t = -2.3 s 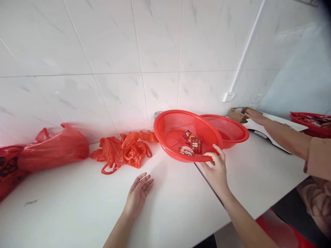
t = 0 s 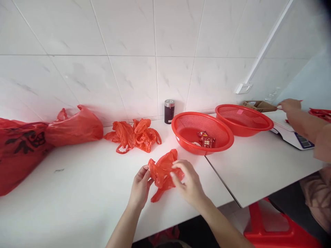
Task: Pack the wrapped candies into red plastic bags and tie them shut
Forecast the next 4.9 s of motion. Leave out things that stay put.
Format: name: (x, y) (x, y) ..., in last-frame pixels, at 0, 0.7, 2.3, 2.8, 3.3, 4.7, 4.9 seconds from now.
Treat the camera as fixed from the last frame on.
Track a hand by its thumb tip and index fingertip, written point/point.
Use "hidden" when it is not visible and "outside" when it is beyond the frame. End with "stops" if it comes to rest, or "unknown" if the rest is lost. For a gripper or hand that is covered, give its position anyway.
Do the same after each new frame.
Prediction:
small red plastic bag: (163, 172) (171, 174) (161, 187) (159, 190) (169, 192) (165, 196) (163, 193)
bunch of red wrapped candies: (206, 140) (206, 140) (206, 140) (206, 140) (206, 140) (212, 152) (208, 139)
left hand: (152, 168)/(155, 169) (161, 181)/(163, 175) (130, 178)/(129, 195) (153, 177)/(158, 183) (139, 193)/(144, 181) (137, 183)/(139, 171) (136, 183)/(138, 171)
right hand: (176, 172)/(174, 168) (185, 171)/(177, 162) unknown

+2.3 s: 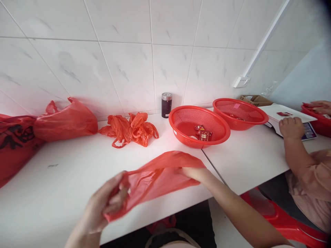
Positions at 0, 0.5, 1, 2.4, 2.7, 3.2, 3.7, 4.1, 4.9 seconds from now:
small red plastic bag: (158, 179) (156, 182) (167, 184) (163, 187) (161, 184) (174, 186) (171, 182) (169, 176) (163, 180)
bunch of red wrapped candies: (203, 133) (203, 133) (203, 133) (208, 144) (205, 132) (157, 173) (168, 171) (168, 171) (168, 175)
round pink cartoon candy packet: (193, 137) (193, 137) (193, 137) (193, 137) (193, 137) (193, 137) (193, 137) (184, 145) (158, 184)
left hand: (126, 171)/(126, 187) (150, 170)/(155, 176) (136, 185)/(140, 174) (134, 176)/(136, 164) (133, 175)/(134, 164) (144, 177)/(146, 159) (139, 180)/(143, 161) (132, 186)/(120, 168) (131, 184)/(125, 174)

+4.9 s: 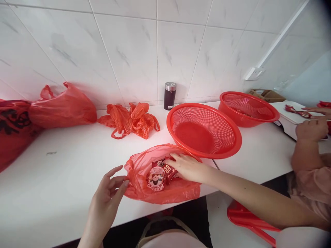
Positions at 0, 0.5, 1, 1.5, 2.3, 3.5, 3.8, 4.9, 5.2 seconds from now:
small red plastic bag: (163, 176) (162, 177) (164, 178) (131, 177) (131, 178) (139, 174) (129, 169) (141, 158) (136, 164)
bunch of red wrapped candies: (168, 169) (173, 170) (178, 168) (157, 161) hidden hidden hidden hidden hidden
round pink cartoon candy packet: (156, 178) (156, 178) (163, 175) hidden hidden hidden hidden hidden hidden
left hand: (129, 178)/(123, 167) (126, 181)/(128, 176) (130, 169)/(134, 165) (80, 145)/(77, 123) (132, 130)/(128, 146) (128, 146)/(136, 134) (95, 166)/(105, 171) (124, 148)/(125, 151) (117, 149)/(118, 151)
right hand: (180, 167)/(165, 161) (193, 174)/(184, 167) (202, 163)/(192, 164) (192, 115)/(192, 106) (138, 134)/(137, 126) (134, 141)/(140, 146) (147, 142)/(155, 147) (153, 147)/(153, 146) (143, 155)/(152, 154)

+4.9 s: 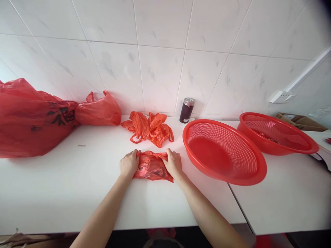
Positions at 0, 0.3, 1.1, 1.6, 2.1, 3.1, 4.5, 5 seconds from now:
small red plastic bag: (152, 166) (147, 171) (136, 173) (145, 171) (150, 174) (85, 145) (44, 191) (37, 175)
left hand: (140, 152)/(139, 155) (133, 152)/(133, 155) (111, 149)/(111, 158) (127, 158)/(116, 145) (144, 163)/(148, 160) (79, 139)/(75, 141) (60, 174)/(45, 180) (35, 180)/(33, 172)
right hand: (165, 157)/(165, 156) (155, 163)/(164, 164) (157, 167)/(165, 175) (165, 155)/(166, 157) (169, 153)/(170, 150) (163, 157)/(163, 159) (161, 159)/(162, 161) (161, 159)/(162, 162)

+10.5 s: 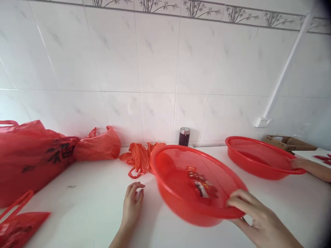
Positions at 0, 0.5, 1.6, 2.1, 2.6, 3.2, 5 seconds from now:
red plastic colander basket: (198, 185) (232, 180) stops
small red plastic bag: (154, 149) (154, 149) (168, 136) (162, 185) (170, 200) (171, 199) (192, 247)
bunch of red wrapped candies: (202, 185) (231, 184) hidden (227, 192) (227, 192) hidden (229, 187)
right hand: (229, 213)/(226, 210) (209, 202)/(205, 186) (171, 125)/(171, 114) (160, 170)/(161, 154) (168, 177)/(175, 155) (204, 179)/(206, 166) (225, 192)/(222, 181)

